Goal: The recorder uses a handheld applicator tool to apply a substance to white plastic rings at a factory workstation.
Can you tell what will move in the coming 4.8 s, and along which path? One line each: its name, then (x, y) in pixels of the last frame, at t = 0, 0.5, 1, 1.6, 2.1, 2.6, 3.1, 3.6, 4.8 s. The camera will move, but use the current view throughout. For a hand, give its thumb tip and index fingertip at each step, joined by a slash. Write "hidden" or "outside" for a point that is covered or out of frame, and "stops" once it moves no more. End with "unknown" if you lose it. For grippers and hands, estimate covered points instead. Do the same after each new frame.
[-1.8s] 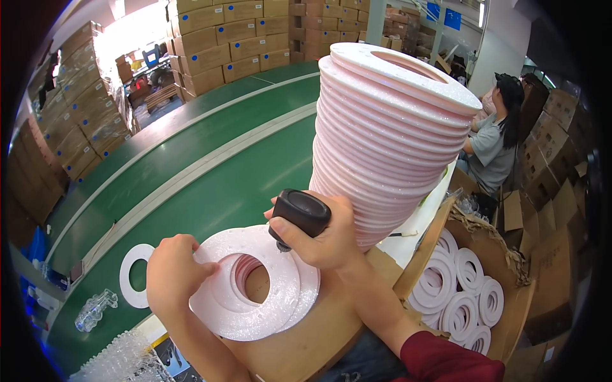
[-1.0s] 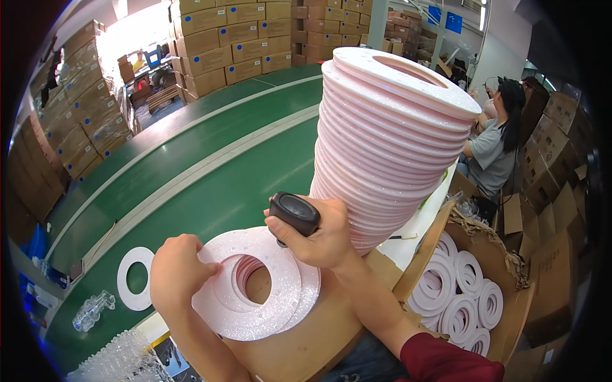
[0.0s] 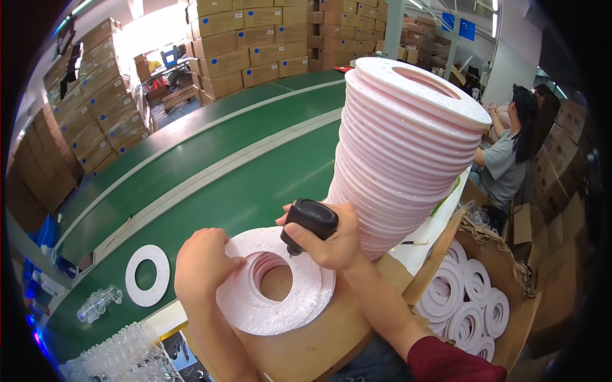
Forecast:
black applicator bottle: (309, 223) (315, 223) (310, 218) (313, 219) (317, 213) (316, 215) (310, 221) (314, 220) (342, 225)
left hand: (241, 265)/(225, 247) (238, 272)/(220, 251) (242, 267)/(231, 242) (243, 276)/(223, 251) (236, 269)/(225, 249) (237, 278)/(219, 256) (239, 269)/(228, 248) (241, 268)/(229, 250) (225, 255)/(211, 238)
right hand: (288, 227)/(287, 214) (291, 227)/(292, 213) (291, 217)/(291, 209) (291, 219)/(292, 208) (297, 210)/(301, 200) (295, 213)/(301, 204) (289, 221)/(290, 213) (290, 222)/(292, 210) (316, 222)/(329, 198)

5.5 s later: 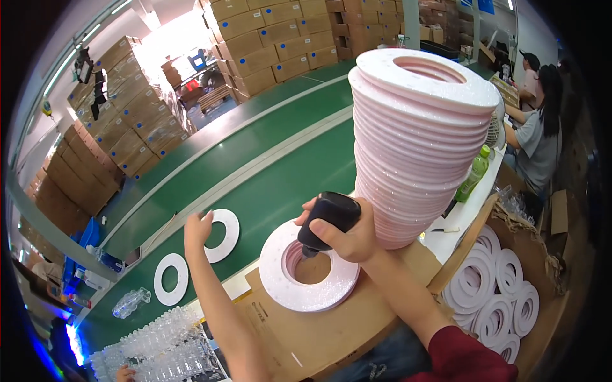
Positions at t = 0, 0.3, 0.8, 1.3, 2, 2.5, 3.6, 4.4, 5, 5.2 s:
black applicator bottle: (329, 220) (340, 212) (339, 206) (329, 211) (342, 205) (340, 204) (327, 210) (343, 202) (337, 203) (336, 203)
white plastic ring: (309, 265) (314, 262) (296, 270) (295, 270) (294, 267) (299, 264) (299, 268) stops
left hand: (216, 217)/(207, 220) (289, 256)/(273, 237) (281, 256)/(271, 227) (274, 261)/(255, 240) (270, 256)/(256, 244) (271, 266)/(251, 248) (276, 256)/(264, 238) stops
right hand: (317, 220)/(312, 208) (323, 212)/(318, 200) (319, 208)/(321, 199) (308, 214)/(313, 210) (321, 208)/(325, 201) (318, 204)/(325, 203) (310, 211)/(313, 203) (324, 203)/(326, 195) (318, 205)/(322, 200) (318, 203)/(324, 201)

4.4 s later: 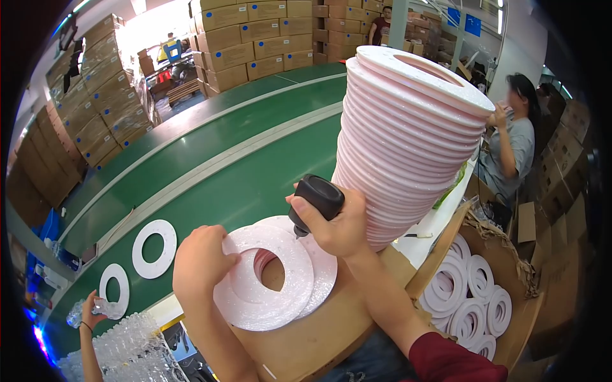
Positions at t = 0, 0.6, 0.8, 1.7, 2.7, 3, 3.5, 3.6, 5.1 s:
black applicator bottle: (316, 202) (310, 203) (309, 202) (303, 207) (305, 205) (304, 204) (320, 206) (320, 209) (318, 201)
white plastic ring: (261, 277) (261, 277) (262, 277) (268, 276) (267, 270) (269, 270) stops
left hand: (234, 261)/(222, 240) (235, 260)/(223, 239) (235, 259)/(223, 238) (242, 256)/(230, 236) (240, 259)/(222, 242) (238, 262)/(220, 245) (256, 266)/(239, 250) (259, 349)/(240, 329) outside
right hand: (295, 202)/(297, 193) (289, 204)/(293, 199) (289, 202)/(295, 200) (283, 208)/(285, 201) (285, 205)/(287, 194) (285, 205)/(286, 194) (303, 204)/(302, 187) (302, 207)/(301, 193) (301, 199)/(306, 189)

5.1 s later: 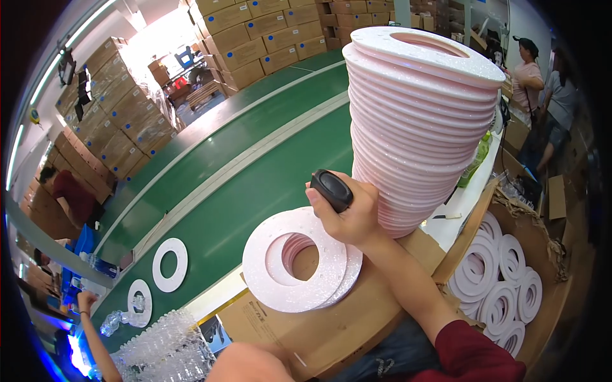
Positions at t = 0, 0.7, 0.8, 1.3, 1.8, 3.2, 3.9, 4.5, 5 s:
black applicator bottle: (331, 191) (323, 194) (324, 193) (305, 191) (298, 193) (289, 205) (305, 200) (306, 197) (306, 194)
white plastic ring: (295, 260) (286, 264) (289, 263) (284, 265) (288, 268) (277, 272) (272, 274) (274, 272) (285, 268)
left hand: outside (257, 259)/(229, 256) (254, 266)/(228, 253) (253, 261)/(236, 243) (260, 255)/(246, 233) (253, 258)/(240, 236) (251, 257)/(241, 233) (253, 255)/(243, 230) (258, 261)/(239, 238)
right hand: (312, 191)/(317, 180) (302, 190)/(308, 184) (301, 191)/(307, 178) (283, 197)/(275, 162) (273, 189)/(271, 178) (277, 166)/(267, 189) (294, 133)/(286, 185) (294, 135)/(284, 182) (307, 141)/(290, 177)

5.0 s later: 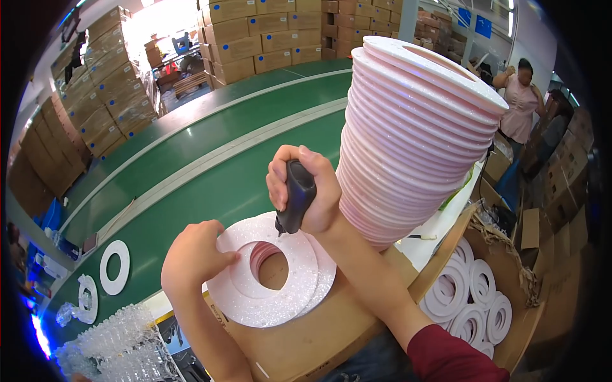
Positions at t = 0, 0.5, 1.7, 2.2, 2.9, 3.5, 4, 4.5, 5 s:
black applicator bottle: (296, 196) (289, 201) (295, 194) (302, 191) (303, 187) (295, 198) (337, 199) (334, 193) (304, 209)
white plastic ring: (262, 270) (257, 271) (254, 271) (255, 270) (256, 268) (257, 265) (231, 255) (174, 228) (176, 232)
left hand: (236, 259)/(220, 233) (232, 259)/(214, 241) (228, 256)/(211, 239) (234, 249)/(221, 229) (228, 260)/(213, 238) (233, 255)/(218, 232) (207, 233)/(195, 221) (157, 234)/(143, 227) (251, 258)/(232, 241)
right hand: (305, 144)/(283, 178) (289, 155)/(274, 185) (293, 151)/(279, 178) (304, 146)/(290, 174) (306, 142)/(288, 166) (295, 154)/(283, 180) (386, 159)/(347, 167) (358, 150)/(319, 167) (298, 152)/(279, 188)

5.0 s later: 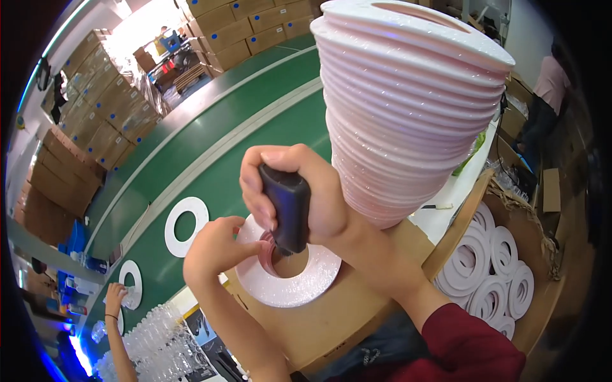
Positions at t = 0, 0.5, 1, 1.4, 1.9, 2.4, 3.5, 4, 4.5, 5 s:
black applicator bottle: (287, 207) (259, 253) (258, 254) (257, 257) (260, 245) (255, 251) (270, 220) (268, 223) (267, 226) (272, 214)
white plastic ring: (287, 256) (276, 254) (274, 254) (275, 253) (265, 249) (253, 244) stops
left hand: (261, 248)/(242, 233) (242, 235)/(233, 238) (243, 235)/(233, 239) (242, 238)/(231, 241) (234, 231)/(222, 236) (230, 229)/(219, 231) (230, 232)/(212, 221) stops
right hand: (270, 148)/(258, 189) (226, 216)/(237, 248) (227, 223)/(240, 247) (230, 233)/(241, 251) (230, 204)/(238, 239) (229, 211)/(239, 247) (247, 173)/(252, 207) (244, 181)/(249, 215) (244, 189)/(251, 219) (252, 172)/(253, 202)

